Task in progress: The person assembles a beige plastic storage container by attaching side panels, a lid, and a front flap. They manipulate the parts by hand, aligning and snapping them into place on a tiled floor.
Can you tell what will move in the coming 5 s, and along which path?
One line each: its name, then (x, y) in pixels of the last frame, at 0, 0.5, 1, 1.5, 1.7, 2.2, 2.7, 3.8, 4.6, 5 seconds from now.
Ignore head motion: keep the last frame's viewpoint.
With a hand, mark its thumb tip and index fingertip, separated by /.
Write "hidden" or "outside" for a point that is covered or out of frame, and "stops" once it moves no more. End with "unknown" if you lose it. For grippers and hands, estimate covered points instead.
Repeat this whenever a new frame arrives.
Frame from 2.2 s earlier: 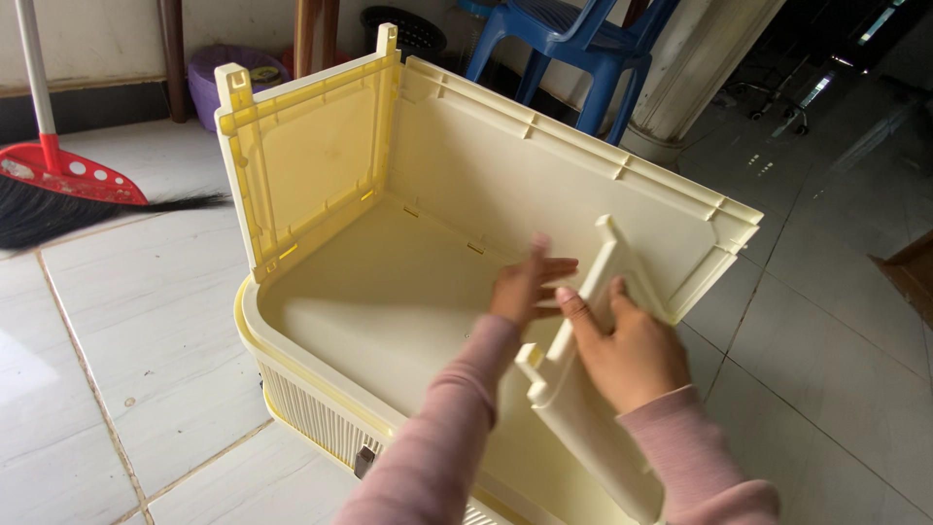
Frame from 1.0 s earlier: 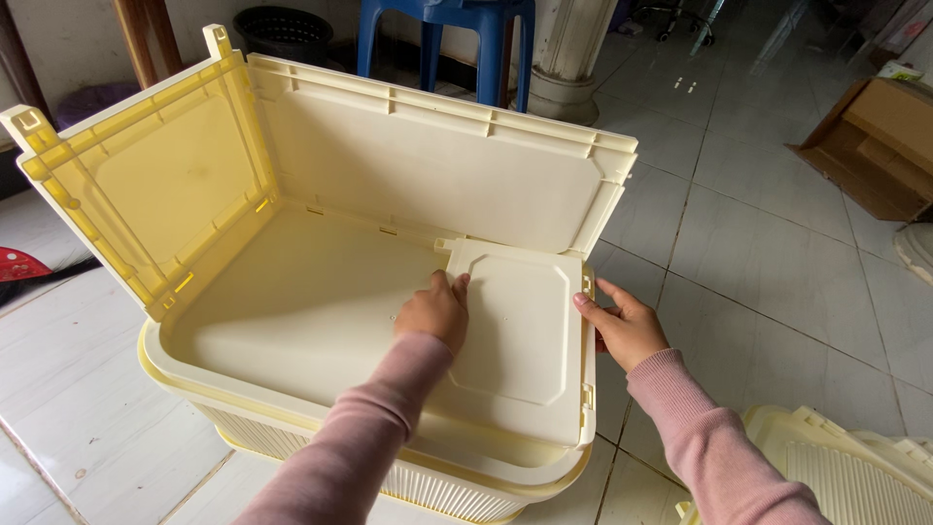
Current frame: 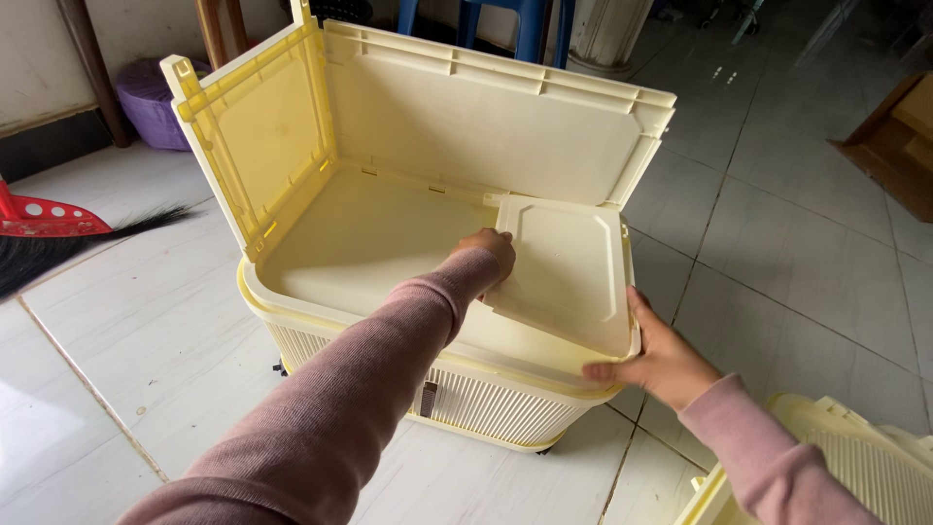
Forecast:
small beige side panel: (560, 268) (556, 271) (565, 259) (554, 275) (552, 271) (568, 254) (638, 231) outside (918, 522) (927, 505)
left hand: (508, 231)/(496, 245) (501, 232)/(494, 244) (509, 238)/(493, 242) (490, 249)/(486, 268) (485, 253)/(483, 269) (515, 251)/(484, 250) (558, 221)/(541, 214) (853, 483)/(822, 408) (825, 520)/(820, 447) (849, 513)/(842, 440)
right hand: (584, 364)/(622, 292) (627, 336)/(627, 294) (643, 317)/(648, 285) (577, 358)/(615, 274) (596, 364)/(625, 280) (625, 324)/(627, 289) (668, 319)/(671, 293) outside outside outside

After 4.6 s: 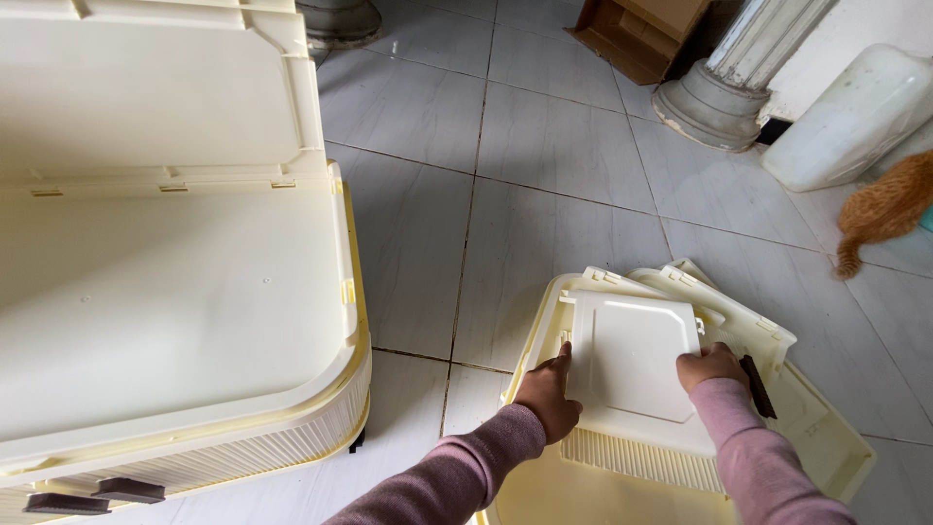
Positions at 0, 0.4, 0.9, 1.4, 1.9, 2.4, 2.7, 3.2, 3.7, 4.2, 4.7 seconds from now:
small beige side panel: (636, 365) (631, 357) (590, 389) hidden hidden hidden hidden hidden hidden hidden hidden
small beige side panel: outside outside outside outside outside (27, 369) outside outside outside outside outside
long beige back panel: (138, 95) (138, 95) (138, 95) (138, 95) (138, 95) (224, 99) (226, 79) (275, 213) (162, 283) (163, 306) (192, 288)
beige wheeled storage container: (168, 343) (168, 343) (168, 343) (242, 319) (304, 293) (308, 316) (287, 316) (158, 392) outside outside outside
left hand: (573, 405)/(562, 338) (583, 395)/(571, 329) (399, 325)/(419, 306) outside unknown
right hand: (682, 362)/(707, 356) (654, 344)/(685, 320) (445, 293)/(446, 263) outside (232, 419)/(237, 393) outside outside outside outside outside outside

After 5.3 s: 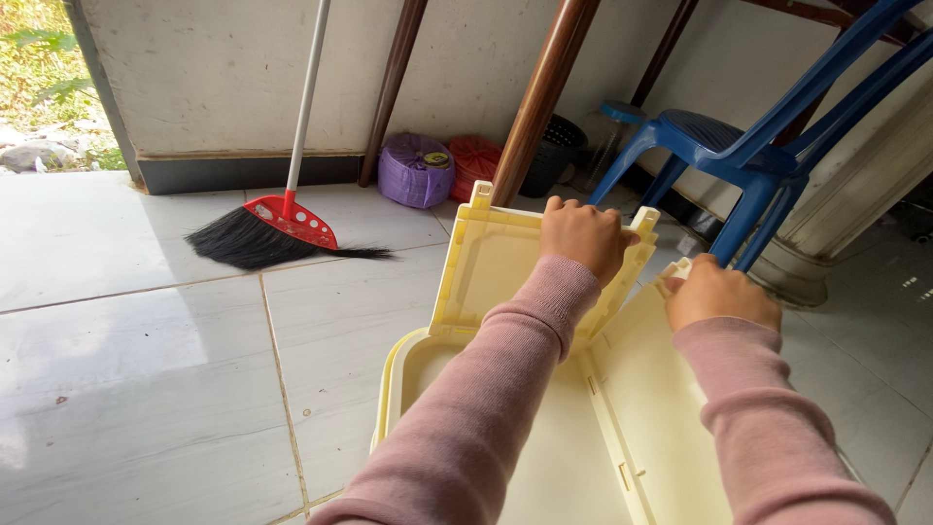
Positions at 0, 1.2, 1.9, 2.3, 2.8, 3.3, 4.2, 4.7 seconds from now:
small beige side panel: (528, 274) (571, 297) (804, 276) stops
long beige back panel: (685, 430) (769, 506) (765, 458) (750, 456) (757, 436) (761, 429) (794, 367) (707, 370)
beige wheeled storage container: (532, 445) (532, 445) (532, 445) (676, 475) (647, 478) (639, 463) (652, 396) (638, 402)
left hand: (637, 236)/(602, 241) (753, 331)/(710, 277) (698, 376)/(683, 387) (661, 417)/(646, 461) (647, 370)/(612, 386) (627, 370)/(591, 388) (653, 339)/(637, 362) (554, 359)/(553, 328)
right hand: (680, 289)/(705, 282) outside (725, 445)/(728, 428) outside/(801, 505) outside outside (663, 413)/(683, 408) (685, 431)/(684, 403)

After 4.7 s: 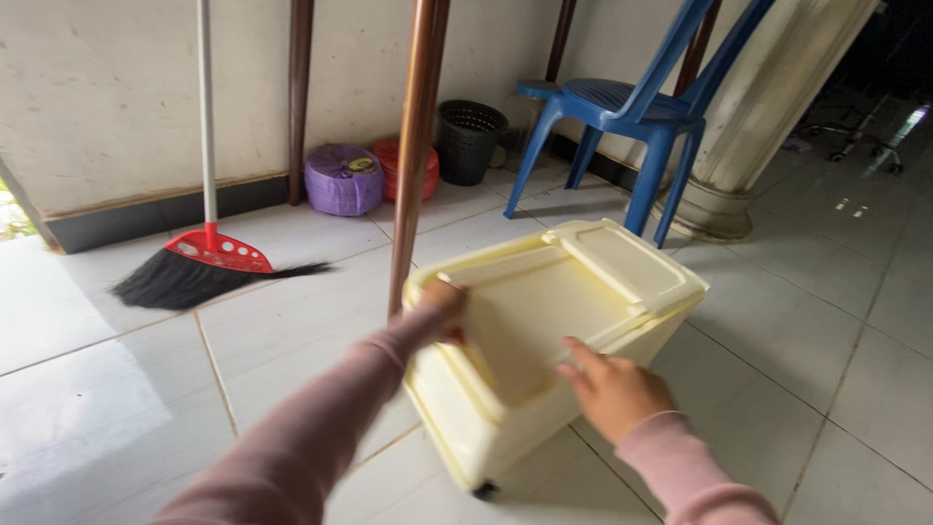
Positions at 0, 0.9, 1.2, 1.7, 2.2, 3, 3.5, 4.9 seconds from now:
small beige side panel: (627, 262) (569, 363) (565, 356) (565, 351) (562, 353) (509, 407) (515, 433) (498, 421)
long beige back panel: (532, 314) (374, 354) stops
beige wheeled storage container: (547, 357) (447, 401) (448, 398) (448, 398) (448, 398) (410, 430) (399, 417) (409, 421)
left hand: (465, 338)/(461, 309) (530, 335)/(510, 364) (522, 325)/(500, 347) (525, 329)/(508, 346) (527, 331)/(506, 361) (515, 333)/(473, 324) (591, 400)/(566, 386) (537, 331)/(522, 301)
right hand: (572, 372)/(572, 348) (596, 455)/(630, 431) (607, 434)/(647, 400) (632, 418)/(616, 374) (635, 425)/(617, 384) (596, 337)/(583, 339) (598, 358)/(572, 350) (590, 355)/(581, 354)

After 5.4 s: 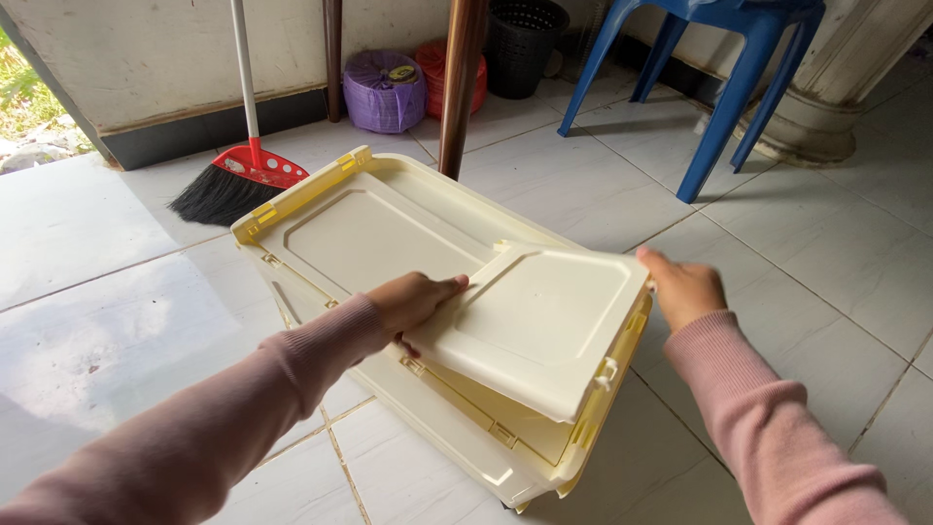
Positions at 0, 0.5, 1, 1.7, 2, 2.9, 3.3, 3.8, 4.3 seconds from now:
small beige side panel: (532, 324) (524, 324) (536, 324) (758, 294) outside outside outside outside hidden
left hand: (468, 282)/(455, 329) (455, 275)/(438, 315) (468, 280)/(462, 296) (601, 278)/(599, 214) (754, 349)/(747, 283) outside outside outside (810, 331)/(815, 327)
right hand: (639, 257)/(639, 284) (635, 267)/(632, 280) (634, 286)/(628, 291) (866, 290)/(853, 295) outside outside outside outside (805, 331)/(794, 329)

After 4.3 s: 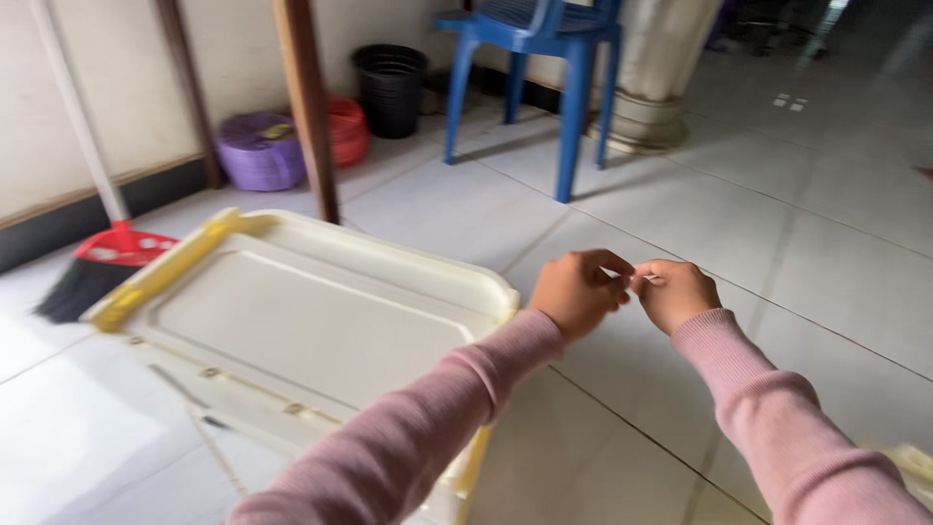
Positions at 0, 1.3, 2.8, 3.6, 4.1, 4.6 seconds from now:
long beige back panel: (313, 332) (440, 334) (430, 286) (417, 282) (437, 284) (465, 273)
beige wheeled storage container: (313, 379) (372, 370) (358, 370) (330, 370) stops
left hand: (620, 282)/(625, 278) (420, 403)/(420, 316) (475, 366)/(472, 299) (418, 372)/(415, 312) (285, 326)/(259, 279) (208, 272)/(190, 284)
right hand: (635, 284)/(630, 284) (480, 287)/(517, 266) (522, 277)/(530, 277) (465, 266)/(498, 268) (499, 250)/(530, 229) (524, 228)/(543, 222)

